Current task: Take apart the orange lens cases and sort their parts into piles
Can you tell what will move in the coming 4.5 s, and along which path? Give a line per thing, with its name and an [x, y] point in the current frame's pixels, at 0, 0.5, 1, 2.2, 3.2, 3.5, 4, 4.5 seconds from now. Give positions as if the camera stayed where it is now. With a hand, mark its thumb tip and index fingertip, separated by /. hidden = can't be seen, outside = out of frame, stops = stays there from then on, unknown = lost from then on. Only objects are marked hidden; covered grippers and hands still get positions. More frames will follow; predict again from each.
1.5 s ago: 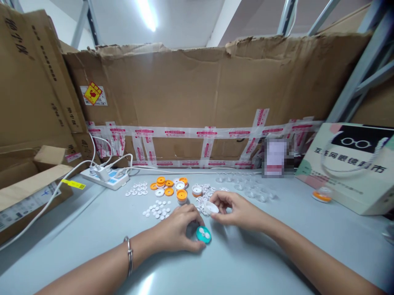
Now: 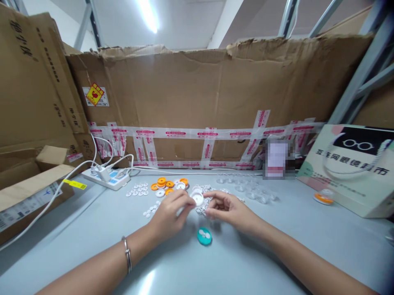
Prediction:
white round cap: [197, 199] [189, 194] [183, 189] stops
left hand: [190, 203]/[194, 207] [165, 184]/[167, 186] [179, 192]/[183, 194] [200, 227]/[201, 233] [194, 231]/[190, 233] [194, 231]/[192, 234] [199, 232]/[201, 233] [198, 231]/[193, 235]
right hand: [205, 212]/[200, 199] [206, 202]/[202, 200] [204, 204]/[201, 204] [207, 242]/[203, 232] [205, 241]/[200, 233] [206, 242]/[199, 234] [205, 242]/[204, 236] [203, 241]/[204, 235]

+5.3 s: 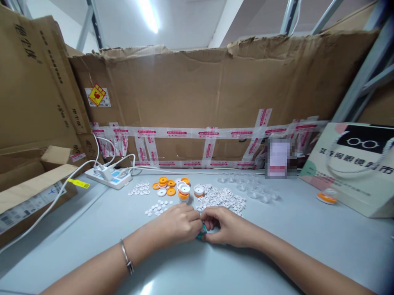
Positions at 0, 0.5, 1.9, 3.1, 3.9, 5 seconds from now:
teal plastic disc: [202, 232] [201, 229] [199, 228] [200, 230] [198, 223] [196, 226]
left hand: [200, 227]/[193, 230] [199, 225]/[191, 230] [187, 210]/[188, 214] [133, 201]/[132, 206] [171, 193]/[173, 194] [195, 222]/[191, 225]
right hand: [206, 238]/[204, 231] [205, 236]/[203, 230] [204, 235]/[201, 230] [205, 237]/[201, 229] [204, 233]/[199, 220] [200, 234]/[195, 224]

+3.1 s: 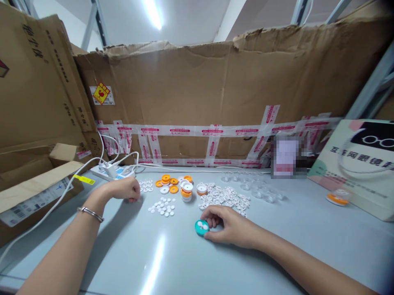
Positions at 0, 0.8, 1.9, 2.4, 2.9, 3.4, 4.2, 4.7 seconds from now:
teal plastic disc: [202, 228] [201, 221] [199, 224] [200, 219] [199, 225] [200, 225] [199, 214] [200, 215]
small white gear: [205, 227] [204, 220] [202, 222] [203, 218] hidden hidden hidden hidden
left hand: [136, 198]/[136, 202] [174, 191]/[176, 191] [197, 220]/[193, 222] [157, 199]/[157, 205] [201, 222]/[204, 226] [200, 219]/[198, 223] [190, 213]/[195, 211] [195, 221]/[198, 225]
right hand: [207, 235]/[203, 227] [207, 231]/[202, 218] [202, 232]/[198, 222] [203, 229]/[200, 217] [203, 233]/[198, 224] [204, 232]/[198, 222] [202, 223]/[199, 211] [201, 224]/[198, 212]

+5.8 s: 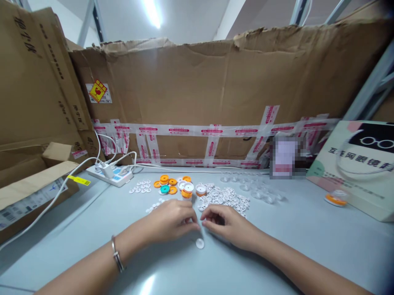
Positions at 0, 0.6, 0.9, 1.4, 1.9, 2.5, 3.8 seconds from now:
white center gear: [200, 243] hidden hidden hidden [137, 191] hidden hidden
left hand: [198, 230]/[198, 227] [188, 200]/[186, 203] [171, 183]/[167, 184] [160, 179]/[157, 179] [130, 182]/[135, 183] [134, 197]/[136, 198] [148, 177]/[144, 180]
right hand: [205, 224]/[202, 226] [206, 220]/[204, 224] [208, 215]/[207, 219] [210, 213]/[208, 218] [217, 201]/[216, 206] [217, 200]/[216, 205] [329, 190]/[319, 186]

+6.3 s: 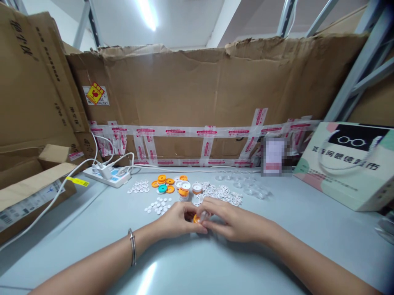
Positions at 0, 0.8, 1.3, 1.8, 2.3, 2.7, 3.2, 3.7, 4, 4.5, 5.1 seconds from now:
orange lens case base: [196, 219] [201, 223] [201, 223] [201, 222] [200, 222] [203, 228] stops
clear plastic cup: [205, 216] [249, 168] [277, 181] hidden hidden hidden hidden hidden hidden hidden hidden
white lens basket: hidden [204, 218] [204, 218] [204, 217] [203, 215] [215, 191] [201, 202] [198, 204] [201, 207] stops
left hand: [208, 233]/[202, 228] [210, 236]/[205, 231] [210, 236]/[205, 229] [210, 233]/[205, 229] [210, 232]/[205, 228] [212, 249]/[211, 225] [201, 204]/[208, 202] [198, 207]/[201, 204] [198, 208]/[202, 209] [200, 210]/[202, 210] [201, 210]/[202, 207]
right hand: [207, 224]/[202, 225] [244, 171]/[250, 166] [274, 186]/[274, 180] [220, 196]/[219, 192] [205, 209]/[201, 212] [214, 188]/[208, 186] [203, 207]/[205, 198] [200, 199]/[195, 205] [199, 202]/[193, 209] [200, 204]/[198, 208] [198, 205]/[200, 207]

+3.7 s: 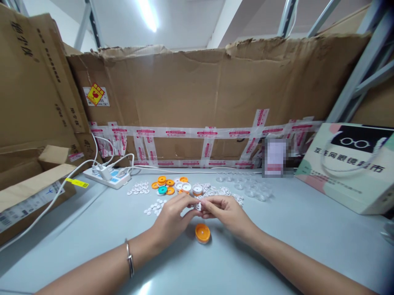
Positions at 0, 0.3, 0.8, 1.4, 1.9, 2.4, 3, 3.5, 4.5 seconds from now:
left hand: [199, 210]/[202, 207] [198, 211]/[203, 211] [201, 213]/[202, 213] [202, 213]/[203, 210] [194, 205]/[203, 198] [197, 205]/[200, 205] [200, 209]/[205, 206] [200, 210]/[205, 209] [199, 211]/[201, 211]
right hand: [200, 202]/[195, 208] [199, 205]/[193, 211] [200, 207]/[199, 211] [198, 208]/[201, 210] [211, 191]/[209, 181] [201, 203]/[196, 205] [200, 201]/[196, 206] [202, 203]/[197, 209] [202, 203]/[199, 214]

